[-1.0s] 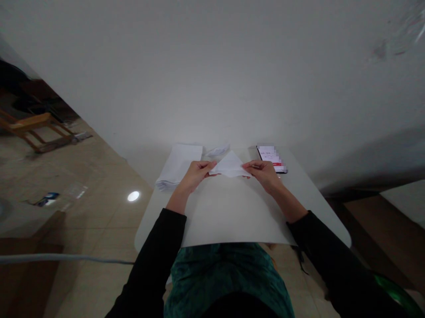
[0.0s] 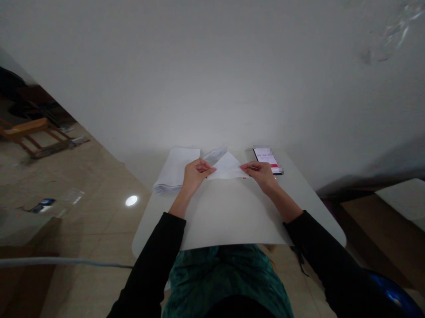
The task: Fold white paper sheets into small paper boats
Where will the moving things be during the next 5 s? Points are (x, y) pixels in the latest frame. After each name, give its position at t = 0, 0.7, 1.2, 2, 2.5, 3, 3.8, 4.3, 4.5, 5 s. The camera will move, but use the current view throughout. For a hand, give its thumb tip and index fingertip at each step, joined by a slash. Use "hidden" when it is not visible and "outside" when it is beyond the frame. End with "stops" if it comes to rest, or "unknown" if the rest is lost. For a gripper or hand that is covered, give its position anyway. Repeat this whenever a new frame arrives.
folded white paper sheet: (228, 167) (228, 168) (227, 167) (228, 160) (223, 159) (220, 160) stops
left hand: (217, 169)/(210, 168) (217, 169)/(212, 168) (216, 170)/(210, 171) (217, 167)/(214, 166) (210, 160)/(207, 161) (231, 173)/(229, 163) (231, 174)/(232, 169) (230, 174)/(229, 168) (230, 174)/(229, 167) (232, 176)/(232, 170)
right hand: (241, 169)/(241, 167) (241, 169)/(242, 168) (242, 170)/(242, 168) (243, 165)/(243, 164) (243, 165)/(241, 164) (235, 178)/(228, 174) (232, 175)/(233, 177) (232, 179)/(232, 171) (231, 179)/(231, 172) (230, 176)/(231, 174)

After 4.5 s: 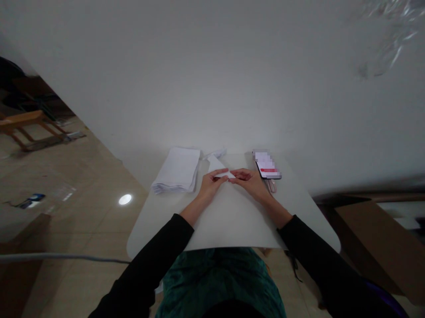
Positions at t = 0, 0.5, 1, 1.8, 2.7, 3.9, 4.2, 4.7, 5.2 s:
folded white paper sheet: (218, 166) (220, 164) (223, 164) (234, 179) (243, 178) (229, 176) (221, 177) (216, 180) (216, 180)
left hand: (230, 177)/(228, 169) (231, 178)/(231, 172) (233, 179)/(234, 173) (226, 181)/(222, 161) (230, 187)/(230, 182) (218, 167)/(214, 165) (211, 165)/(210, 167) (206, 163)/(207, 169) (205, 161)/(209, 165)
right hand: (231, 182)/(230, 174) (230, 178)/(230, 176) (233, 174)/(233, 176) (247, 173)/(243, 175) (250, 164)/(249, 161) (240, 173)/(241, 173) (235, 179)/(233, 181) (230, 184)/(227, 189) (230, 183)/(227, 188)

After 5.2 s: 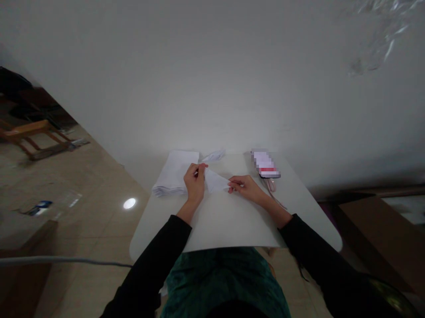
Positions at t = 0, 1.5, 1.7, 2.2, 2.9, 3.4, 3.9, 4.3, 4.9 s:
folded white paper sheet: (214, 181) (218, 169) (216, 168) (223, 173) (221, 173) (225, 174) (230, 174) (228, 176) (224, 171)
left hand: (203, 163)/(208, 166) (223, 172)/(218, 174) (222, 171)/(217, 174) (225, 178)/(218, 170) (226, 177)/(225, 165) (223, 173)/(223, 165) (229, 178)/(231, 168) (224, 174)/(222, 170) (227, 170)/(220, 165)
right hand: (229, 184)/(227, 188) (232, 180)/(226, 175) (228, 183)/(224, 178) (227, 179)/(226, 178) (228, 184)/(225, 177) (232, 177)/(229, 171) (235, 178)/(232, 167) (237, 179)/(225, 167) (229, 175)/(226, 171)

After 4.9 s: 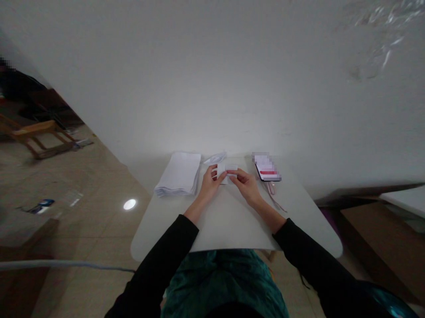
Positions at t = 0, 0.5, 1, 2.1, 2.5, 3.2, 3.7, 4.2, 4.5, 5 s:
folded white paper sheet: (225, 173) (229, 175) (230, 184) (233, 172) (229, 171) (228, 183) (231, 183) (230, 180) stops
left hand: (228, 172)/(221, 167) (227, 174)/(225, 173) (229, 175)/(233, 177) (225, 170)/(227, 179) (225, 170)/(224, 177) (222, 171)/(222, 183) (223, 170)/(222, 182) (228, 170)/(230, 175) (229, 171)/(227, 184) (226, 169)/(231, 173)
right hand: (230, 177)/(227, 173) (233, 174)/(234, 170) (233, 175)/(234, 175) (240, 169)/(241, 181) (231, 176)/(234, 184) (232, 176)/(239, 188) (243, 168)/(238, 181) (235, 170)/(234, 181) (235, 170)/(238, 181) (242, 168)/(235, 168)

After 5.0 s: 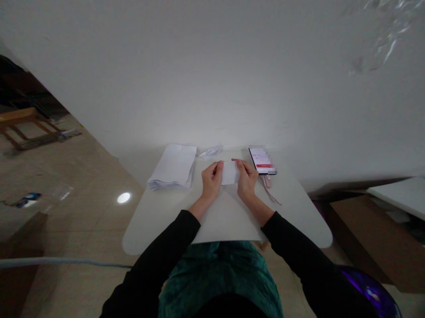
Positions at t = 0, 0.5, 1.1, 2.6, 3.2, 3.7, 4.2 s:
folded white paper sheet: (229, 172) (226, 165) (222, 189) (217, 224) (217, 223) (219, 223) (224, 224)
left hand: (223, 162)/(228, 166) (218, 160)/(220, 165) (216, 183)/(211, 173) (209, 218)/(209, 216) (210, 217)/(214, 214) (216, 216)/(218, 214) (218, 215)/(217, 214)
right hand: (239, 161)/(232, 161) (225, 166)/(226, 171) (225, 185)/(223, 192) (224, 212)/(227, 218) (225, 212)/(228, 218) (226, 219)/(221, 215) (235, 223)/(231, 214)

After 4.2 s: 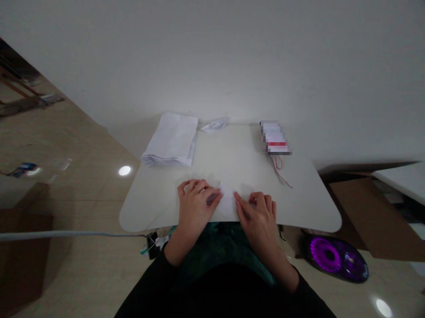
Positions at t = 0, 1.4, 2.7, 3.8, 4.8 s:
folded white paper sheet: (227, 204) (226, 200) (218, 144) (219, 136) (220, 137)
left hand: (221, 194)/(220, 193) (232, 145)/(234, 151) (212, 149)/(220, 141) (223, 142)/(215, 149) (223, 141)/(215, 146)
right hand: (239, 204)/(235, 194) (234, 207)/(232, 211) (228, 144)/(223, 145) (229, 142)/(227, 144) (229, 139)/(238, 138)

